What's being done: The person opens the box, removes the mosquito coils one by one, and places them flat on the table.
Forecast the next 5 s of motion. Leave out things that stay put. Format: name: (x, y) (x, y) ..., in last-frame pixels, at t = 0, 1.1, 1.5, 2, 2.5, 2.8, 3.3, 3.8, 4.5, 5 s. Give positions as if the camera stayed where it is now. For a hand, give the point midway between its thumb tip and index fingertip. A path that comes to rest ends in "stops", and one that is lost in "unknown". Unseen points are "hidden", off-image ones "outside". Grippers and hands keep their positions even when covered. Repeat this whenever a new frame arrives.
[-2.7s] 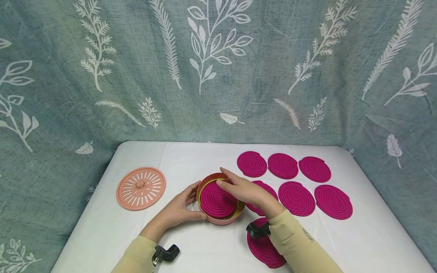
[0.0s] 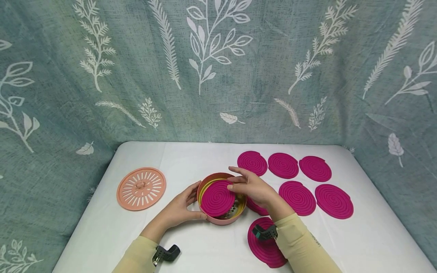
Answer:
magenta mosquito coil: (218, 198) (220, 199) (221, 199) (223, 192) (229, 184) (236, 185) (255, 192) (274, 201) (294, 219) (308, 234)
right hand: (232, 175) (233, 186) (234, 185) (239, 179) (248, 174) (255, 175) (273, 183) (293, 193) (312, 211) (327, 227)

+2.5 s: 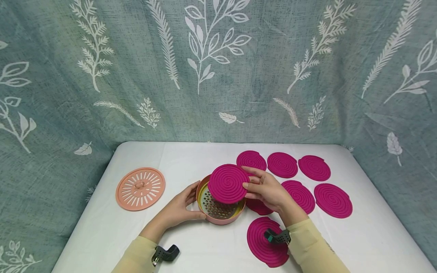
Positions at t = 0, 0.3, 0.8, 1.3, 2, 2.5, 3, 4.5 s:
magenta mosquito coil: (229, 184) (236, 184) (254, 192) (273, 201) (293, 218) (307, 233) (312, 238) (312, 239)
right hand: (247, 174) (254, 175) (272, 183) (292, 193) (311, 210) (327, 226) (332, 231) (338, 231)

